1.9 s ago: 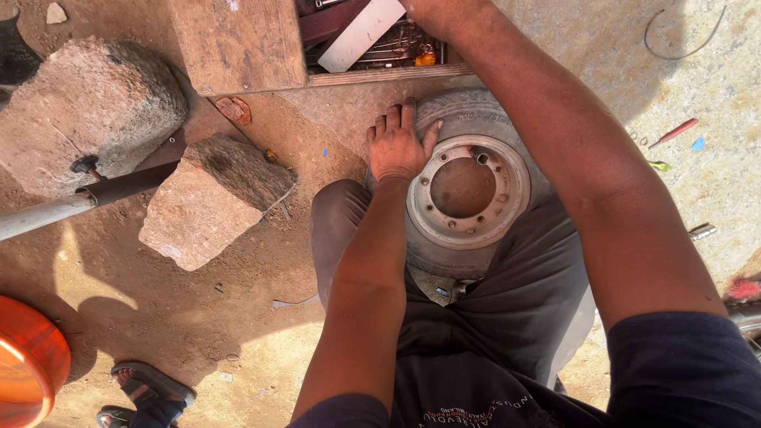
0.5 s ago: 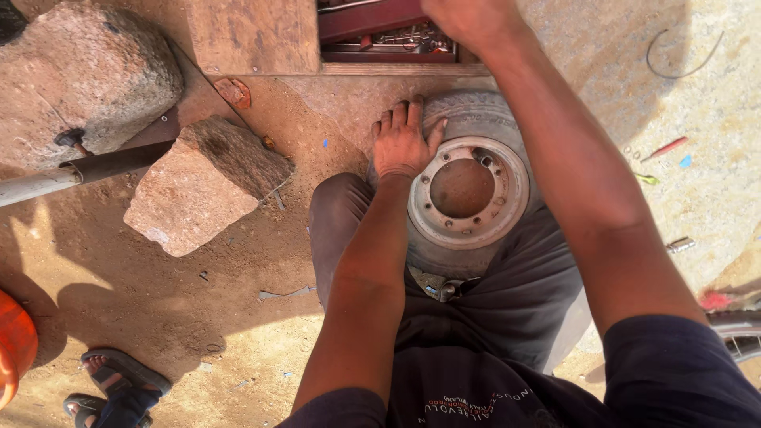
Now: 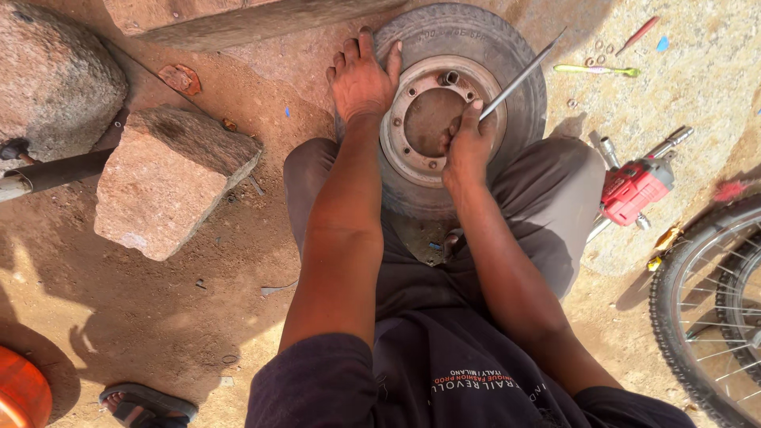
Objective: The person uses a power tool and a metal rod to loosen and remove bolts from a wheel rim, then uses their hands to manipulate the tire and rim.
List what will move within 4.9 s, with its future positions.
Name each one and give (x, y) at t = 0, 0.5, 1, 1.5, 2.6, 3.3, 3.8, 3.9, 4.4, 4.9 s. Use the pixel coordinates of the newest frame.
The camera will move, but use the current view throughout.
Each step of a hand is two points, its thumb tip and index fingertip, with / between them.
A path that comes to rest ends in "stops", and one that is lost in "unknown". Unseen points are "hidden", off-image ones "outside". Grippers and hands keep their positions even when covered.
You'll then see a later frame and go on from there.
small wheel with grey tire and metal rim: (441, 119) (441, 119) (441, 119) (460, 128) (470, 153) (472, 164) (497, 184) stops
red cordless impact wrench: (633, 190) (633, 190) (633, 190) (633, 190) (633, 190) (633, 190) (633, 190) (633, 190) (629, 191) (602, 266)
metal rod (tire lever): (505, 93) (457, 91) (485, 111) (436, 123) (562, 168) (563, 177) (565, 158) (568, 155) (591, 183) (591, 183)
dark metal deep socket: (449, 78) (449, 78) (449, 78) (449, 78) (450, 62) (491, 128) (496, 131) (514, 119) (591, 123) (582, 160)
left hand: (397, 48)/(364, 33) (400, 50)/(366, 33) (397, 45)/(368, 25) (374, 38)/(364, 22) (445, 52)/(445, 47) (491, 144)/(503, 125) (500, 147)/(513, 129) (521, 136)/(533, 118) (589, 156)/(581, 119) (603, 184)/(597, 175)
right hand: (478, 99)/(466, 108) (464, 107)/(471, 104) (450, 114)/(446, 117) (428, 133)/(434, 128) (529, 150)/(535, 156) (531, 146)/(532, 149) (541, 154)/(546, 153) (532, 170)/(547, 176) (588, 157)/(601, 154) (552, 212)/(579, 204)

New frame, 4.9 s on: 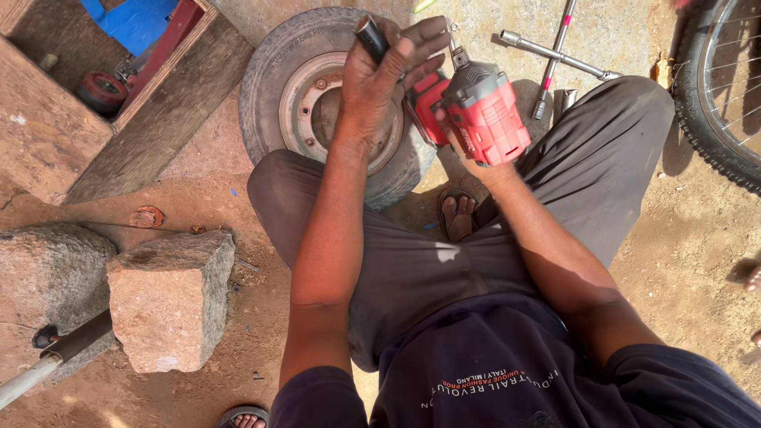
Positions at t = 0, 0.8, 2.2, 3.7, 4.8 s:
red cordless impact wrench: (478, 113) (478, 106) (518, 147) (509, 143) (499, 146)
dark metal deep socket: (375, 42) (381, 38) (391, 84) (412, 70) (426, 78)
left hand: (401, 45)/(401, 43) (390, 36)/(409, 17) (410, 102)/(388, 68) (398, 37)/(406, 30) (431, 61)/(427, 54)
right hand: (441, 109)/(455, 85) (436, 117)/(446, 94) (443, 157)/(441, 154) (457, 154)/(460, 139) (460, 161)/(457, 142)

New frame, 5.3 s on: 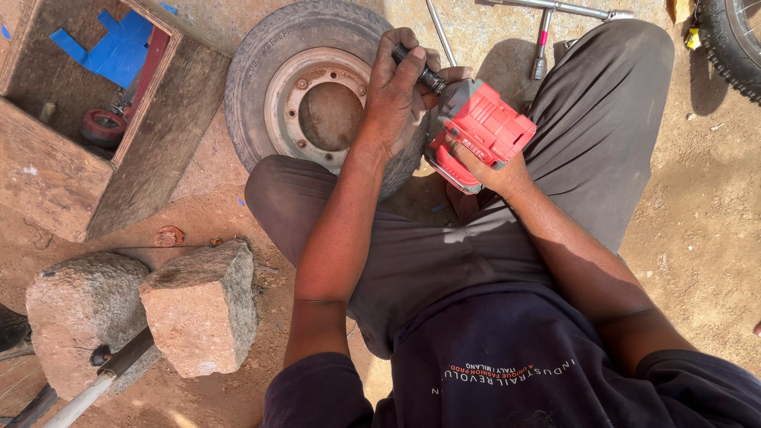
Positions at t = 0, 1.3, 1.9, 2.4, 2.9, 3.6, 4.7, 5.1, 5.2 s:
small wheel with grey tire and metal rim: (326, 107) (326, 107) (325, 106) (300, 100) (277, 90) (287, 109) (297, 116) stops
red cordless impact wrench: (483, 126) (480, 115) (450, 125) (440, 127) (421, 121) (387, 99) (381, 94) (373, 92) (371, 96)
dark metal deep socket: (415, 67) (412, 60) (390, 87) (376, 75) (353, 76) (329, 62) hidden hidden hidden
left hand: (419, 51)/(417, 43) (382, 44)/(394, 30) (319, 62)/(328, 83) (291, 58)/(311, 54) (251, 82)/(262, 50) (294, 75)/(304, 52) (311, 68)/(333, 60) (303, 61)/(321, 61) (301, 60)/(317, 57)
right hand: (455, 143)/(452, 119) (448, 132)/(453, 120) (421, 145)/(423, 132) (408, 142)/(412, 132) (389, 142)/(393, 130) (355, 121)/(361, 115) (350, 115)/(350, 119) (347, 119)/(347, 120) (344, 123)/(343, 122)

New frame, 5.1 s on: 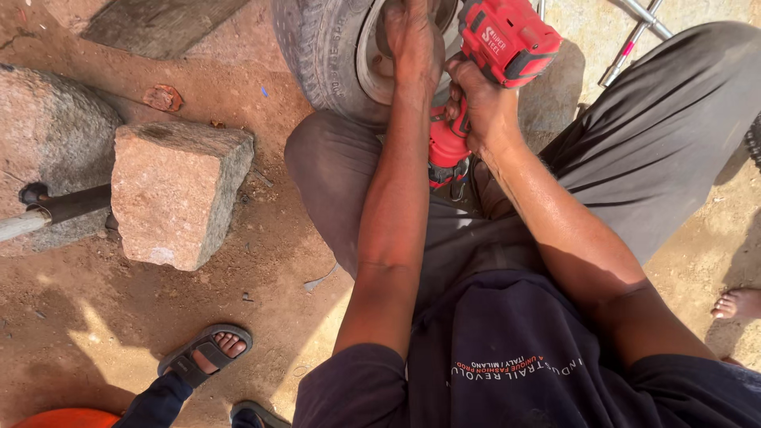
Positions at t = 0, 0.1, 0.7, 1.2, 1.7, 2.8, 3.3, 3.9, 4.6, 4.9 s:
small wheel with grey tire and metal rim: (392, 42) (393, 42) (400, 12) (407, 49) (415, 57) stops
red cordless impact wrench: (502, 48) (498, 52) (529, 85) (546, 89) (513, 94) (470, 177) (496, 192) (498, 193) (506, 175) (507, 175)
metal rod (tire lever): (541, 10) (541, 10) (541, 10) (541, 10) (541, 10) (541, 10) hidden hidden (517, 67) (523, 62)
dark metal deep socket: hidden hidden (476, 6) (489, 3) (468, 8) (443, 103) (453, 137) (482, 105) (491, 79) (495, 78)
left hand: outside outside outside outside outside (450, 116)/(472, 98) (450, 151)/(465, 121) (478, 110)/(502, 118) (496, 101)/(511, 102) (499, 98)/(514, 100)
right hand: (458, 67)/(455, 69) (453, 70)/(451, 69) (489, 106)/(486, 98) (498, 101)/(497, 92) (482, 111)/(484, 98) outside (510, 85)/(518, 87) (567, 20)/(567, 37) (583, 87)/(591, 74) (601, 78)/(607, 66)

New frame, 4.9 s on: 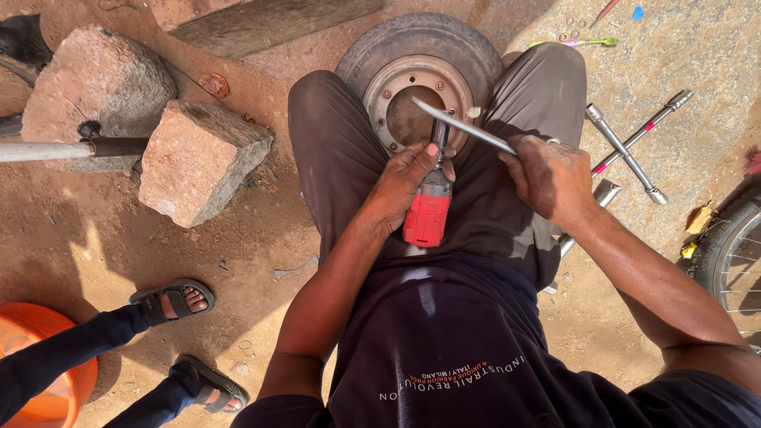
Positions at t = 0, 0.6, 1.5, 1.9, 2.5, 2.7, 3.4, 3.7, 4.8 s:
red cordless impact wrench: (429, 207) (427, 196) (428, 198) (424, 200) (423, 198) (418, 187) (426, 191) (411, 179) (437, 192)
metal rod (tire lever): (472, 130) (559, 107) (442, 135) (507, 85) (440, 136) (508, 110) (604, 101) hidden hidden
dark metal deep socket: (440, 131) (443, 112) (434, 117) (431, 119) (435, 115) (430, 102) (408, 109) (389, 101) (420, 106)
left hand: (435, 144)/(454, 153) (434, 134)/(455, 144) (428, 144)/(446, 155) (425, 147)/(442, 156) (424, 138)/(443, 144) (420, 136)/(438, 144) (407, 133)/(427, 131) (391, 124)/(411, 121) (416, 143)/(443, 148)
right hand: (519, 159)/(528, 152) (527, 141)/(532, 145) (497, 139)/(508, 140) (502, 130)/(516, 141) (490, 131)/(501, 136) (507, 128)/(516, 128) (598, 133)/(609, 144) (524, 136)/(526, 138) (414, 103)/(409, 108)

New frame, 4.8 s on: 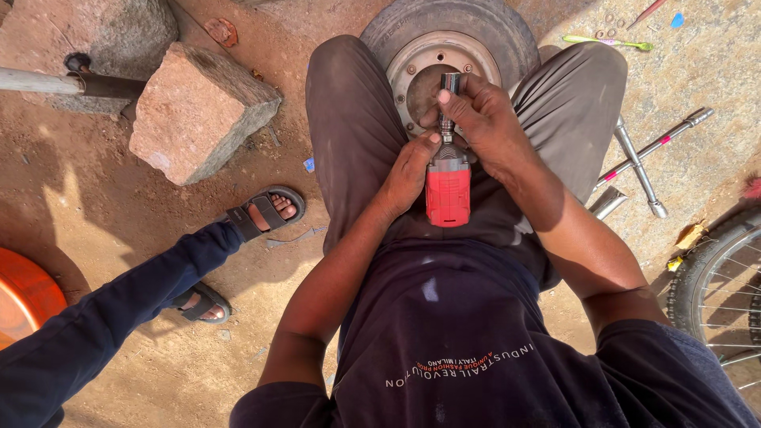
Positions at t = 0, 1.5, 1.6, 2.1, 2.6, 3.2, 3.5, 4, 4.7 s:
red cordless impact wrench: (448, 187) (456, 192) (456, 195) (452, 207) (448, 200) stops
dark metal deep socket: (449, 95) (447, 101) (448, 104) (498, 84) (468, 73) hidden hidden hidden (469, 73)
left hand: (436, 133)/(460, 142) (437, 142)/(453, 167) (436, 141)/(451, 166) (433, 150)/(468, 167) (425, 151)/(460, 161) (425, 150)/(461, 155) unknown
right hand: (444, 91)/(436, 94) (443, 94)/(436, 109) (439, 96)/(441, 108) (493, 56)/(483, 74) (469, 83)/(473, 69) (463, 87)/(473, 69) (458, 87)/(480, 70) (463, 87)/(476, 69) (466, 81)/(473, 70)

